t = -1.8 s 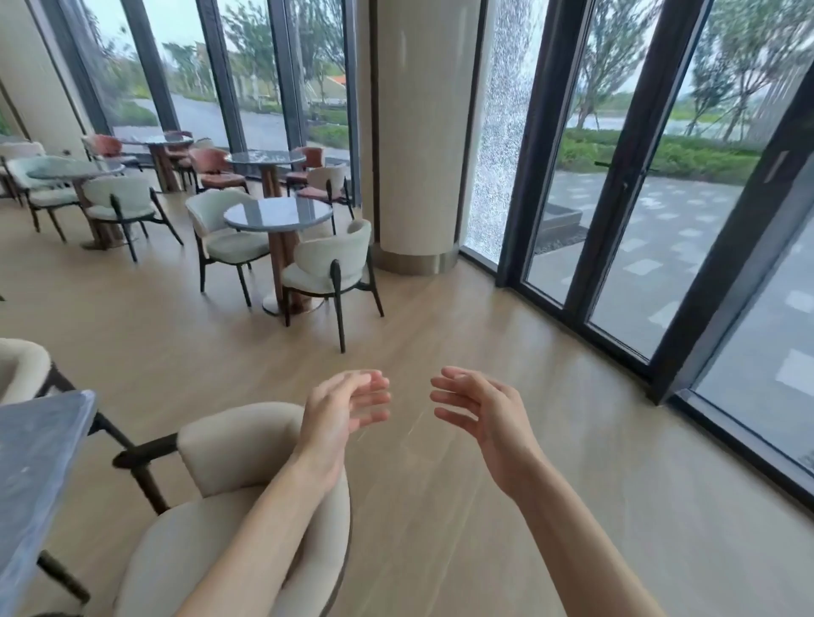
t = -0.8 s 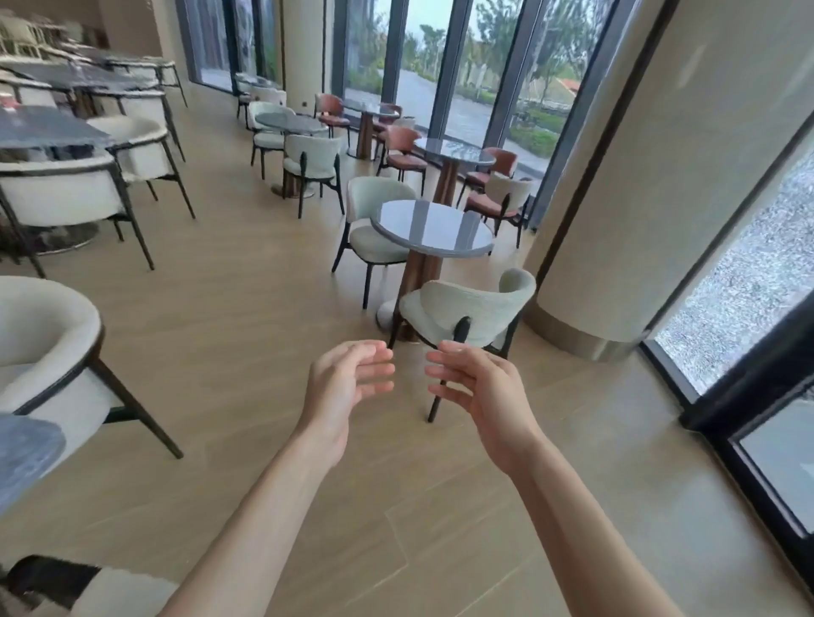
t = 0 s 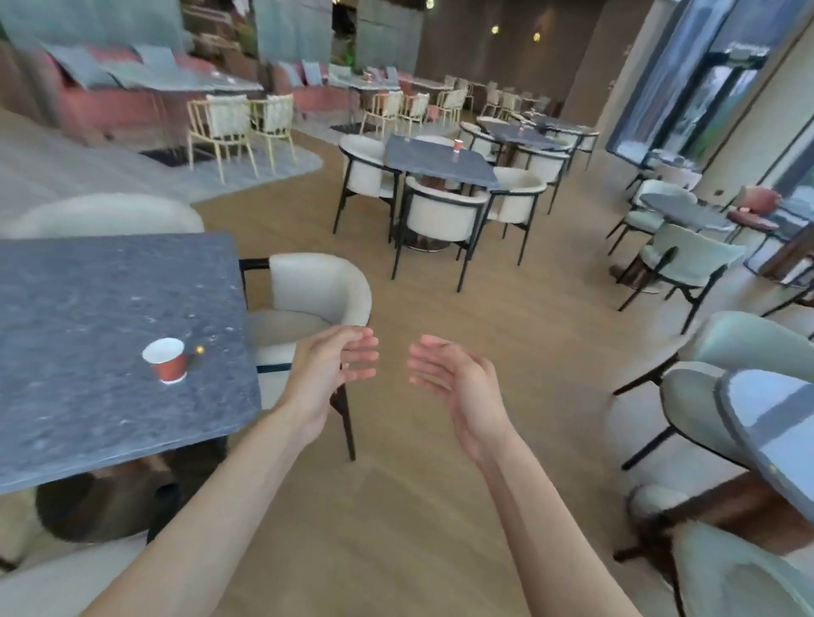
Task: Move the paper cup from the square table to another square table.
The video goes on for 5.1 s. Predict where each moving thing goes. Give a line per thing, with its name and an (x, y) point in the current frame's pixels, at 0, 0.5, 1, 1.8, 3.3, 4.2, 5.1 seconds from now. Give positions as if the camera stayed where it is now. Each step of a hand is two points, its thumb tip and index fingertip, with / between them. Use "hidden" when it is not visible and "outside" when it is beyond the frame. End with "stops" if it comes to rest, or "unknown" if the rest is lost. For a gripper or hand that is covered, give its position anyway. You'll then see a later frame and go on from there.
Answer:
red paper cup with white interior: (167, 360) (167, 360) (167, 360) (136, 358) outside hidden hidden
left hand: (356, 334)/(371, 337) (236, 296)/(247, 293) (129, 347)/(134, 343) (127, 351)/(119, 343) outside unknown
right hand: (440, 350)/(419, 344) (293, 282)/(282, 282) (167, 337)/(160, 320) (147, 358)/(121, 357) outside unknown

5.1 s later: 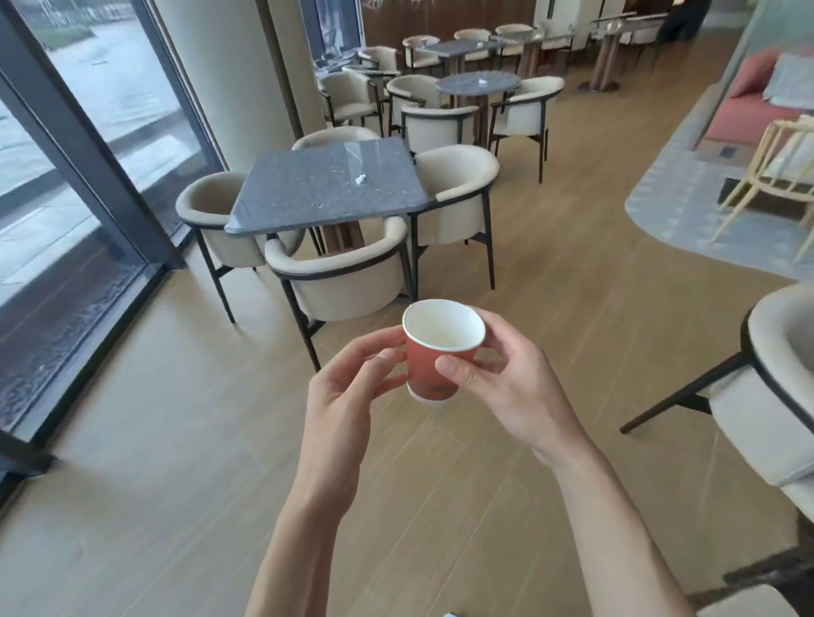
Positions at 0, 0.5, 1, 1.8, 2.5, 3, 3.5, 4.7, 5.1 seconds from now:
red paper cup with white interior: (441, 347) (548, 204) (628, 131) (679, 79) (656, 38) (645, 16) (640, 19) (619, 8) (605, 3)
left hand: (387, 353)/(414, 332) (516, 198)/(535, 191) (588, 110)/(597, 109) (658, 61)/(660, 63) (640, 36)/(645, 36) (635, 14)/(641, 11) (631, 16)/(636, 14) (611, 6)/(614, 6) (597, 1)/(599, 2)
right hand: (435, 358)/(448, 311) (536, 211)/(555, 193) (619, 132)/(642, 121) (675, 78)/(683, 73) (654, 38)/(663, 33) (642, 18)/(647, 12) (639, 21)/(644, 18) (618, 10)/(621, 8) (604, 4)/(607, 2)

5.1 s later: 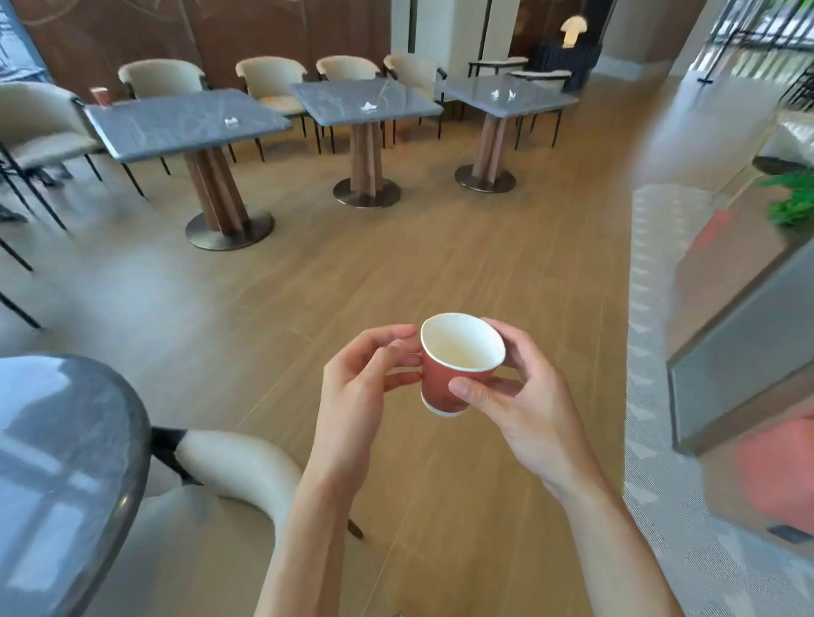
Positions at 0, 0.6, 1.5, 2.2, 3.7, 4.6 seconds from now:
red paper cup with white interior: (458, 363) (319, 186) (117, 93) (39, 59) (38, 24) (80, 63)
left hand: (398, 351)/(418, 337) (290, 203)/(303, 193) (94, 94)/(101, 92) (14, 58)/(20, 51) (22, 28)/(26, 26) (82, 71)/(87, 73)
right hand: (447, 386)/(474, 326) (318, 203)/(326, 181) (119, 102)/(123, 89) (34, 58)/(37, 47) (43, 39)/(54, 28) (87, 84)/(105, 80)

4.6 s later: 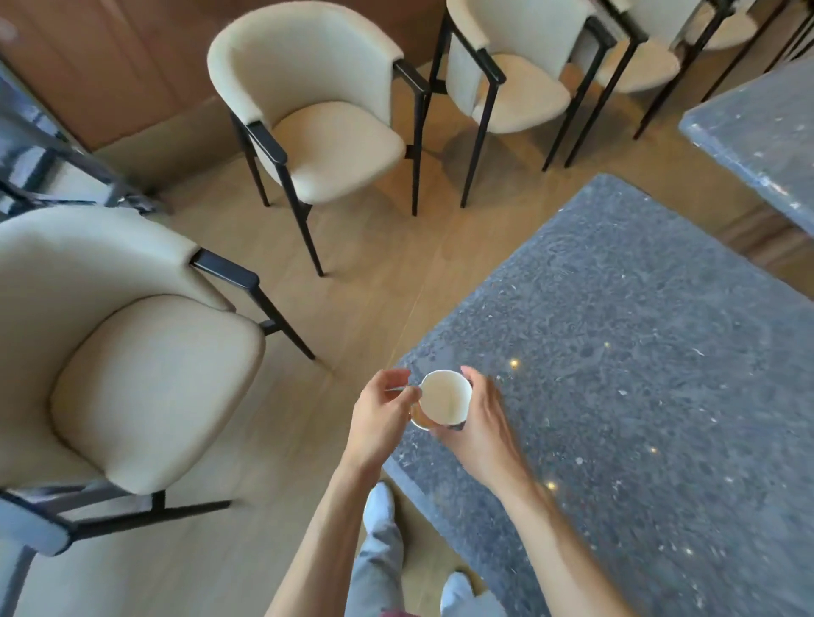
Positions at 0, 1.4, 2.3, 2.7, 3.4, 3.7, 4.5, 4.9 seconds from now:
red paper cup with white interior: (443, 399) (488, 512) hidden hidden hidden hidden hidden hidden
left hand: (412, 390)/(410, 374) (644, 546)/(678, 551) unknown
right hand: (429, 429)/(462, 371) outside/(775, 615) unknown

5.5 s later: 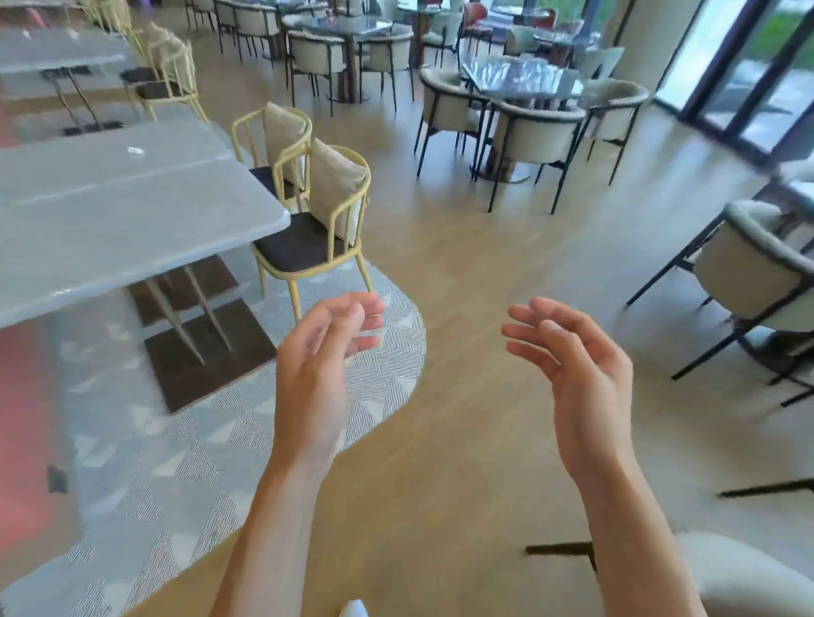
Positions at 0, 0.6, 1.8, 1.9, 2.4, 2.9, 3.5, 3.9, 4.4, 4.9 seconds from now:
left hand: (353, 310)/(377, 306) (490, 126)/(503, 125) outside outside outside outside outside outside outside outside
right hand: (543, 328)/(529, 309) (581, 140)/(572, 134) outside outside outside outside outside outside outside outside

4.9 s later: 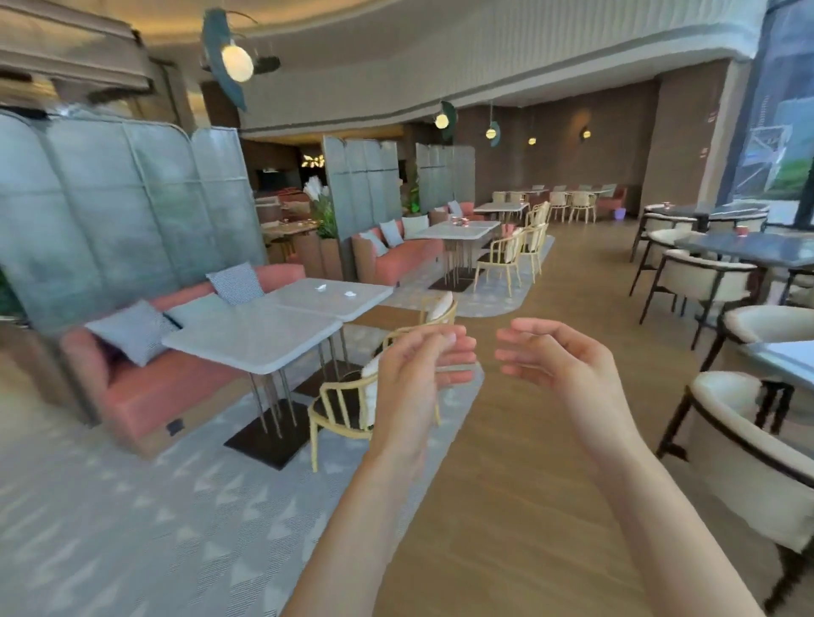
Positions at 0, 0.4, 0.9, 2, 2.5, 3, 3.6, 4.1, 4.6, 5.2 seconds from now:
left hand: (444, 339)/(464, 338) (408, 304)/(422, 301) (567, 257)/(577, 256) (662, 246)/(668, 247) (665, 234)/(670, 235) (687, 229)/(691, 230) (764, 241)/(765, 242) outside outside outside
right hand: (530, 343)/(513, 331) (448, 308)/(438, 301) (620, 265)/(612, 260) (700, 257)/(699, 254) (701, 245)/(703, 242) (722, 239)/(724, 236) (778, 256)/(785, 253) outside outside outside

